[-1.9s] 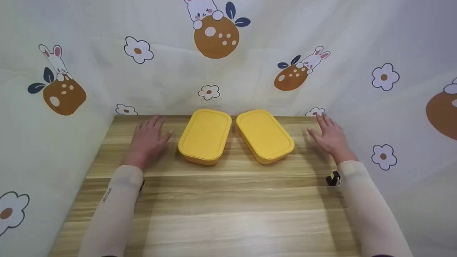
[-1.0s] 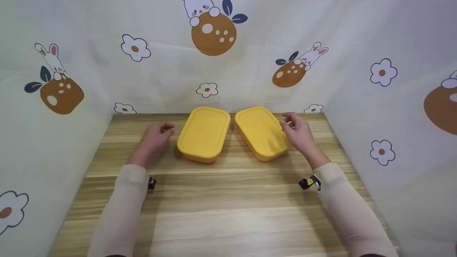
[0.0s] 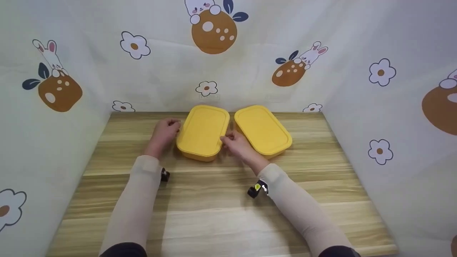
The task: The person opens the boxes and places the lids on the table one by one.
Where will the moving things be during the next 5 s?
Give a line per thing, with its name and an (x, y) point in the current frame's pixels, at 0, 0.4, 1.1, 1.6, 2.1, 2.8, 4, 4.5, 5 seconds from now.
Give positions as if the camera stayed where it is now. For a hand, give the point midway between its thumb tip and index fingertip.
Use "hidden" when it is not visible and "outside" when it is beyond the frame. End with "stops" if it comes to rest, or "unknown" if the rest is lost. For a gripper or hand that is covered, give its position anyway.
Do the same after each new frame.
yellow plastic box base: (203, 141) (203, 141) (203, 141) (203, 141) (203, 141) (203, 142) (206, 148) (208, 155) (212, 159)
yellow plastic lid: (204, 130) (204, 130) (203, 130) (203, 130) (203, 130) (203, 132) (205, 137) (208, 145) (211, 148)
left hand: (177, 124) (181, 124) (184, 122) (184, 123) (184, 122) (182, 122) (182, 132) (186, 140) (189, 144)
right hand: (220, 138) (221, 132) (221, 131) (221, 131) (220, 132) (221, 132) (224, 138) (228, 144) (231, 148)

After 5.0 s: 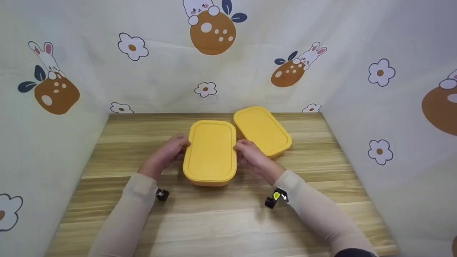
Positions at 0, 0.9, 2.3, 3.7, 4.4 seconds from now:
yellow plastic box base: (211, 161) (219, 170) (225, 180) stops
yellow plastic lid: (211, 150) (218, 160) (225, 171) stops
left hand: (188, 146) (195, 156) (199, 169) stops
right hand: (231, 149) (239, 159) (245, 168) stops

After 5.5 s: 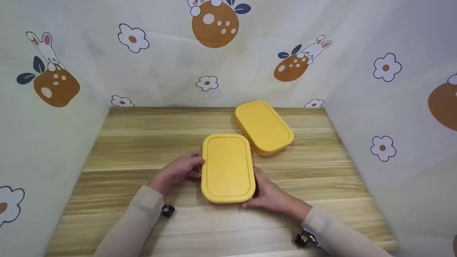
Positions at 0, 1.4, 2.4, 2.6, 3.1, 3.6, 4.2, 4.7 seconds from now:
left hand: (202, 164) (201, 162) (229, 187) (230, 190) (233, 197) (234, 200) stops

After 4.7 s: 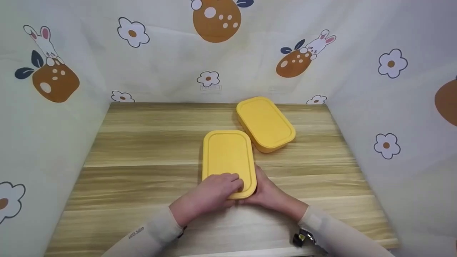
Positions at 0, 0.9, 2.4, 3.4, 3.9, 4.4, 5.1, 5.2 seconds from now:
yellow plastic lid: (229, 163) (229, 163) (230, 159) (229, 155) (229, 154) (227, 150) (226, 145) (226, 143)
left hand: (233, 198) (232, 199) (235, 191) (234, 183) (233, 180) (229, 174) (223, 164) (222, 162)

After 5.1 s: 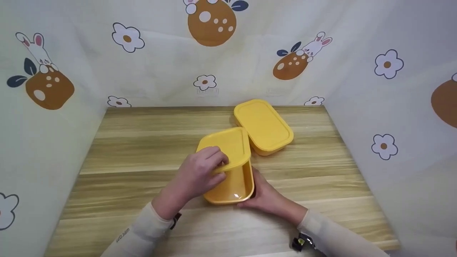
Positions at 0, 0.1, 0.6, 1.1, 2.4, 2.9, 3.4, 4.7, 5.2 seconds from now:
yellow plastic lid: (224, 149) (223, 148) (219, 143) (217, 141) (202, 125) (190, 119) (180, 112) (160, 107) (153, 107)
left hand: (221, 169) (220, 167) (211, 158) (209, 154) (185, 131) (161, 120) (149, 120) (135, 125) (132, 126)

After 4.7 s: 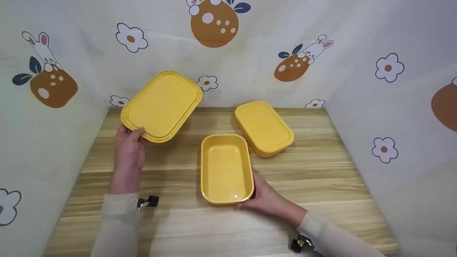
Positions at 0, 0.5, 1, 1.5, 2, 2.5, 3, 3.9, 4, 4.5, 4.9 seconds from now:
yellow plastic lid: (161, 106) (155, 107) (147, 108) (141, 109) (141, 111) (142, 116) (142, 120) stops
left hand: (137, 124) (134, 125) (131, 126) (128, 127) (129, 128) stops

